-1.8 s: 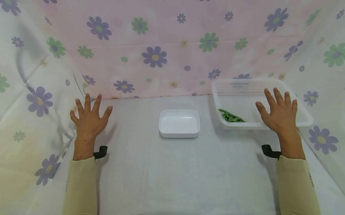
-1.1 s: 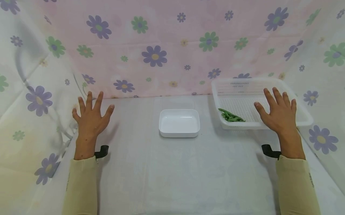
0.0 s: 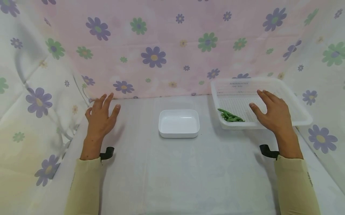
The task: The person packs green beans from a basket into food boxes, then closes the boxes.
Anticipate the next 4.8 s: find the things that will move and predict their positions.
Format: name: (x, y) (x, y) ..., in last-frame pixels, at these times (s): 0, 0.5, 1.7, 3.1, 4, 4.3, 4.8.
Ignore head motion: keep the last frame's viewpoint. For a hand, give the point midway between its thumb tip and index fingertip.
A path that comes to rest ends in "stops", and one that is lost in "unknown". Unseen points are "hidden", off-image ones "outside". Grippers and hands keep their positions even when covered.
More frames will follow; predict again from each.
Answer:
green bean: hidden hidden hidden (232, 115) (232, 106) (231, 100) (222, 95)
left hand: (112, 100) (117, 99) (150, 112) (158, 120) stops
right hand: (252, 98) (249, 99) (231, 107) (227, 114) (228, 105) (227, 99) (218, 93)

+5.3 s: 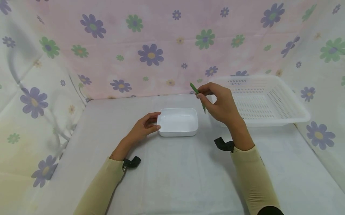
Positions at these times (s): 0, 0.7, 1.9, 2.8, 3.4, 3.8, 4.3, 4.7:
green bean: (199, 96) (183, 108) (177, 118) (177, 125) stops
right hand: (194, 94) (176, 104) (173, 118) (175, 120) (182, 111) (202, 100) (219, 97) (223, 104)

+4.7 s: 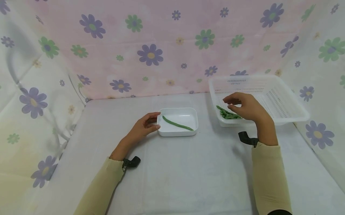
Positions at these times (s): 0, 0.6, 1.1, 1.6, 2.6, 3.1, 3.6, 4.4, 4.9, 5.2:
green bean: (226, 112) (226, 111) (225, 109) (224, 104) (211, 95) (196, 102) (184, 112) (178, 117) (176, 121) (177, 123)
right hand: (223, 104) (222, 111) (221, 110) (219, 104) (206, 95) (190, 101) (178, 110) (174, 119) (177, 123) (177, 124)

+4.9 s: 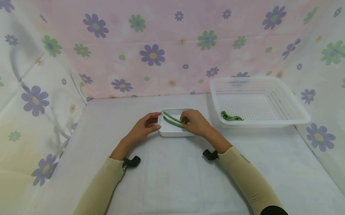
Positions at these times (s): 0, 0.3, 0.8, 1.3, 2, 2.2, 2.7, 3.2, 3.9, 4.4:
green bean: hidden hidden hidden hidden hidden hidden (235, 117) (235, 117) (238, 113) (233, 101)
right hand: (178, 124) (179, 124) (180, 121) (195, 112) (224, 102) (229, 105) (232, 114) (230, 118) (233, 113) (230, 102)

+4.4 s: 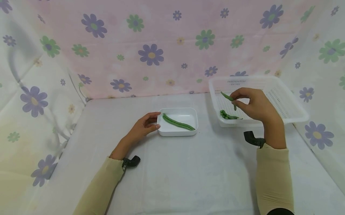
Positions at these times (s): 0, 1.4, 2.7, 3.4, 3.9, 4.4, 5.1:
green bean: (231, 100) (184, 108) (176, 120) (172, 125) stops
right hand: (228, 101) (182, 111) (178, 123) (181, 120) (196, 106) (218, 97) (228, 112)

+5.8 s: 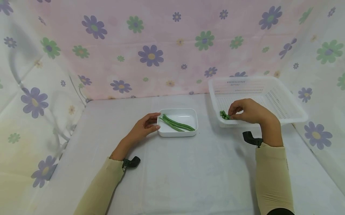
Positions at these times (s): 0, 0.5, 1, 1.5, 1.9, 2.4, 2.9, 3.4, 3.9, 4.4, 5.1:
green bean: (231, 118) (231, 117) (234, 114) (234, 105) (229, 99) (217, 95) (205, 97) (190, 110) (186, 115) (182, 117) (176, 118)
right hand: (226, 117) (226, 118) (228, 112) (228, 101) (225, 94) (215, 91) (202, 93) (186, 104) (179, 110) (175, 117) (177, 123)

